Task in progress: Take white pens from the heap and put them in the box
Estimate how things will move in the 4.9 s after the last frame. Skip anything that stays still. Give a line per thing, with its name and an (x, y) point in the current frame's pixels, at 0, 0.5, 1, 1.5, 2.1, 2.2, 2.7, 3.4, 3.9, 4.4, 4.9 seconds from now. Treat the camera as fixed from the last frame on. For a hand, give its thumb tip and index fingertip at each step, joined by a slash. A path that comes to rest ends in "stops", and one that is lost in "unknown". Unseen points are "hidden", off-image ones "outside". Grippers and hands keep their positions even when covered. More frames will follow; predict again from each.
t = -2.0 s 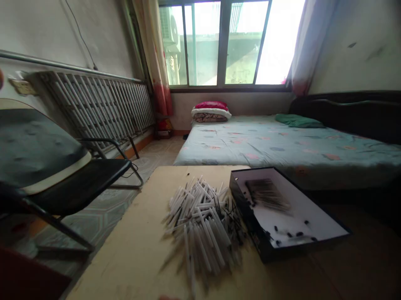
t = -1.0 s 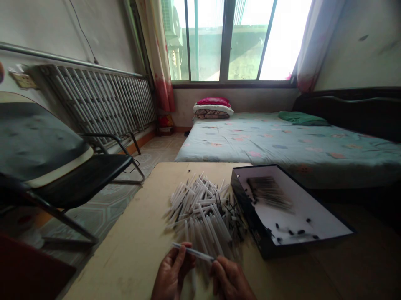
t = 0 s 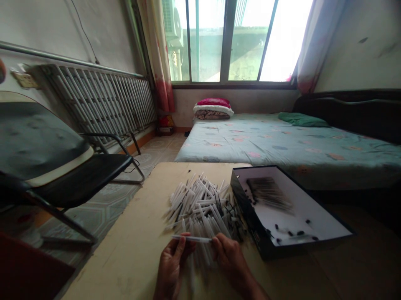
white pen barrel: (192, 239) (191, 240) (193, 240) (193, 240) (192, 240) (192, 240) (193, 240) (193, 240) (181, 238) (190, 222) (202, 217)
black ink refill: hidden hidden hidden hidden hidden hidden hidden hidden (207, 240) (226, 202) (225, 205)
left hand: (186, 239)/(187, 235) (186, 238)/(188, 236) (187, 239)/(189, 236) (186, 240)/(188, 238) (187, 240)/(189, 237) (187, 240)/(189, 237) (187, 239)/(189, 237) (187, 239)/(189, 236) (174, 238)/(174, 235) (187, 221)/(187, 223) (201, 220)/(190, 208)
right hand: (215, 237)/(214, 254) (213, 248)/(213, 254) (214, 245)/(212, 252) (214, 246)/(212, 252) (216, 245)/(214, 255) (215, 247)/(213, 244) (217, 245)/(214, 249) (215, 249)/(211, 240) (226, 245)/(225, 252) (238, 214)/(235, 220) (245, 204)/(244, 206)

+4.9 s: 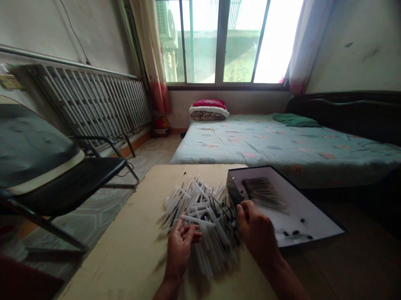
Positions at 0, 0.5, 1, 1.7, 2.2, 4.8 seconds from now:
white pen barrel: (197, 221) (194, 237) (197, 235) (191, 246) (175, 250) hidden
white pen barrel: hidden hidden hidden (257, 204) (224, 254) hidden
left hand: (196, 224)/(186, 212) (192, 232)/(182, 219) (200, 241)/(200, 231) (195, 251)/(196, 234) (178, 257)/(173, 242) unknown
right hand: (241, 206)/(240, 208) (259, 201)/(260, 197) (260, 207)/(260, 202) (253, 191)/(245, 189) (223, 257)/(218, 260) unknown

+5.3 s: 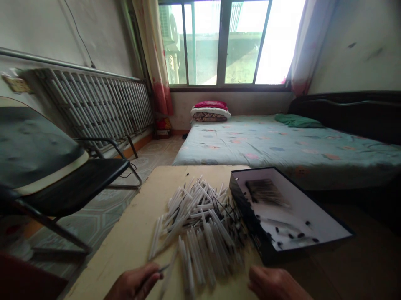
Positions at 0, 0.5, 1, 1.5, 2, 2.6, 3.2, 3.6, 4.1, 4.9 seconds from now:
white pen barrel: hidden (164, 262) (144, 242) (171, 260) (187, 259) stops

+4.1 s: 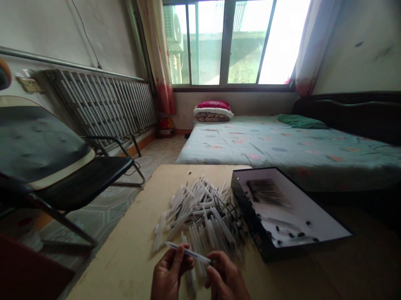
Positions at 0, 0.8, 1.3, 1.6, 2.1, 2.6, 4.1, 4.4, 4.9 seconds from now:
white pen barrel: (188, 252) (188, 253) (187, 252) (187, 252) (176, 244) (191, 221) hidden hidden hidden
white pen barrel: (284, 224) (284, 224) (284, 224) (284, 224) (284, 224) (284, 224) (226, 223) (214, 227) (194, 232)
black ink refill: hidden hidden hidden hidden (201, 263) (227, 202) hidden hidden hidden
left hand: (187, 249)/(187, 246) (185, 249)/(186, 248) (183, 248)/(184, 246) (184, 246)/(186, 246) (172, 240)/(172, 239) (193, 216)/(192, 217) (195, 255)/(198, 239) (203, 274)/(213, 259) unknown
right hand: (210, 263)/(206, 267) (210, 262)/(206, 268) (211, 270)/(218, 280) (208, 265)/(209, 271) (217, 278)/(221, 287) (239, 216)/(237, 220) (235, 227)/(232, 230) (214, 273)/(216, 281) outside

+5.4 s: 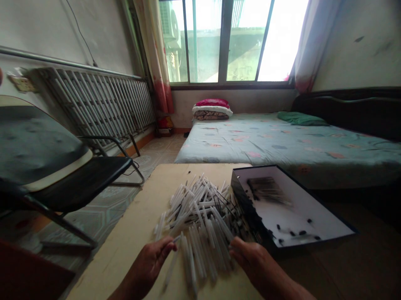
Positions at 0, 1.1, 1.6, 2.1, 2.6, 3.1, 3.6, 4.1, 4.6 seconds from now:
white pen barrel: (172, 241) (189, 242) (189, 244) (188, 245) (188, 245) (188, 245) (167, 237) (195, 226) (198, 233)
black ink refill: hidden hidden hidden hidden hidden hidden (200, 250) (227, 203) (227, 203)
left hand: (178, 249)/(178, 257) (183, 238)/(184, 235) (184, 242)/(184, 237) (183, 244)/(184, 238) (183, 243)/(184, 239) (182, 243)/(183, 239) (162, 236)/(161, 233) (193, 219)/(192, 217) (195, 225)/(192, 218)
right hand: (234, 252)/(235, 262) (207, 249)/(209, 263) (208, 253)/(209, 261) (209, 252)/(208, 262) (209, 253)/(208, 259) (209, 252)/(208, 255) (217, 258)/(221, 267) (240, 216)/(238, 218) (249, 201)/(249, 203)

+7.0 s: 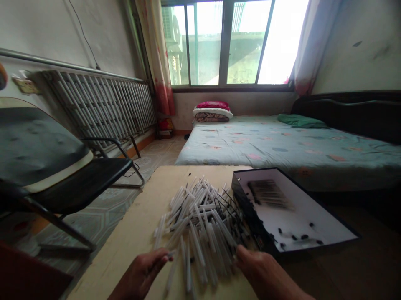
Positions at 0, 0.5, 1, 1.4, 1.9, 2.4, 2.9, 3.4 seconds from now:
right hand: (237, 264)/(237, 271) (233, 209)/(232, 213) (206, 252)/(205, 268) (206, 257)/(208, 259) (209, 254)/(208, 262) (211, 253)/(208, 266) (208, 257)/(207, 260) (211, 252)/(207, 263)

